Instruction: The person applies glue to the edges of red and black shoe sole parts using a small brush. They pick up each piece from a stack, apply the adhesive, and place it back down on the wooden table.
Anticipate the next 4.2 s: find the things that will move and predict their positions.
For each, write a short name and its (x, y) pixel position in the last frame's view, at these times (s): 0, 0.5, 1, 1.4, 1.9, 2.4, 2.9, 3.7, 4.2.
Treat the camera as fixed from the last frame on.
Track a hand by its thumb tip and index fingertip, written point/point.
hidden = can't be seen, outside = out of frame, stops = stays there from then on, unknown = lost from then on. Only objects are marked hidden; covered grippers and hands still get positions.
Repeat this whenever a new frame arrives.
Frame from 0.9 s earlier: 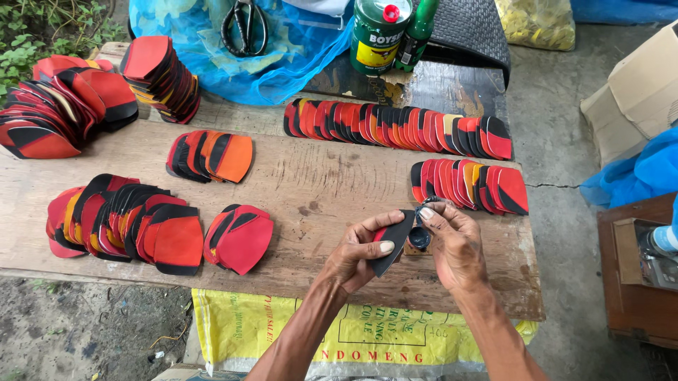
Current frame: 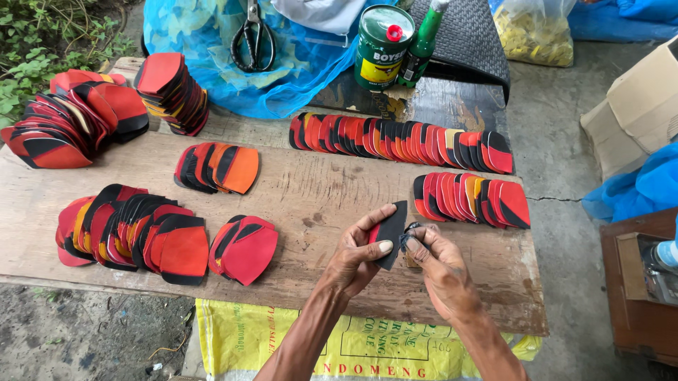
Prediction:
black sole piece with red strip: (389, 233) (389, 231) (389, 224) (384, 219) (386, 221) (390, 243) (341, 211) (243, 160) (239, 168)
red sole piece: (251, 254) (251, 254) (251, 254) (251, 254) (251, 254) (251, 254) (251, 254) (251, 254) (258, 238)
small glue brush: (406, 239) (405, 236) (403, 239) (397, 251) (395, 257) (414, 225) (409, 230) (360, 216) (421, 237)
left hand: (389, 247)/(393, 209) (388, 246)/(393, 207) (389, 244)/(391, 200) (385, 237)/(385, 198) (386, 240)/(387, 198) (383, 259)/(395, 217) (331, 228)/(340, 195) (259, 199)/(254, 174) (250, 250)/(260, 225)
right hand: (413, 242)/(407, 238) (412, 239)/(408, 234) (410, 244)/(406, 239) (401, 255)/(403, 250) (403, 257)/(404, 252) (422, 229)/(419, 224) (412, 229)/(417, 223) (360, 222)/(366, 213) (429, 240)/(423, 230)

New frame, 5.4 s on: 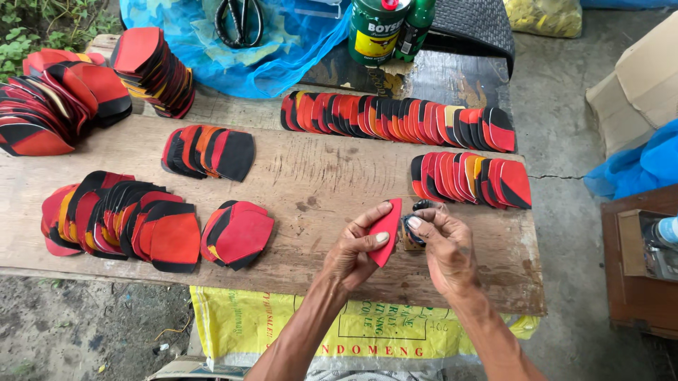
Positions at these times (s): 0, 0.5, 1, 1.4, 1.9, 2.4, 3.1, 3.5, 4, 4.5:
red sole piece: (385, 231) (387, 241) (386, 231) (386, 223) (382, 211) (381, 205) (381, 209) (380, 212) (335, 197) (251, 147)
small glue brush: (408, 219) (417, 209) (408, 218) (406, 217) (394, 233) (397, 225) (398, 221) (399, 230) (416, 210) (369, 219)
left hand: (384, 237)/(390, 208) (386, 250)/(395, 217) (387, 240)/(393, 206) (386, 237)/(390, 200) (382, 229)/(385, 187) (383, 220)/(380, 181) (382, 226)/(382, 183) (379, 231)/(382, 187) (328, 211)/(336, 180) (243, 157)/(248, 138)
right hand: (417, 223)/(415, 216) (425, 210)/(426, 204) (413, 224)/(411, 220) (410, 221)/(408, 217) (399, 234)/(399, 229) (400, 232)/(402, 227) (399, 229)/(401, 224) (406, 233)/(407, 227) (422, 214)/(425, 207) (371, 220)/(373, 210)

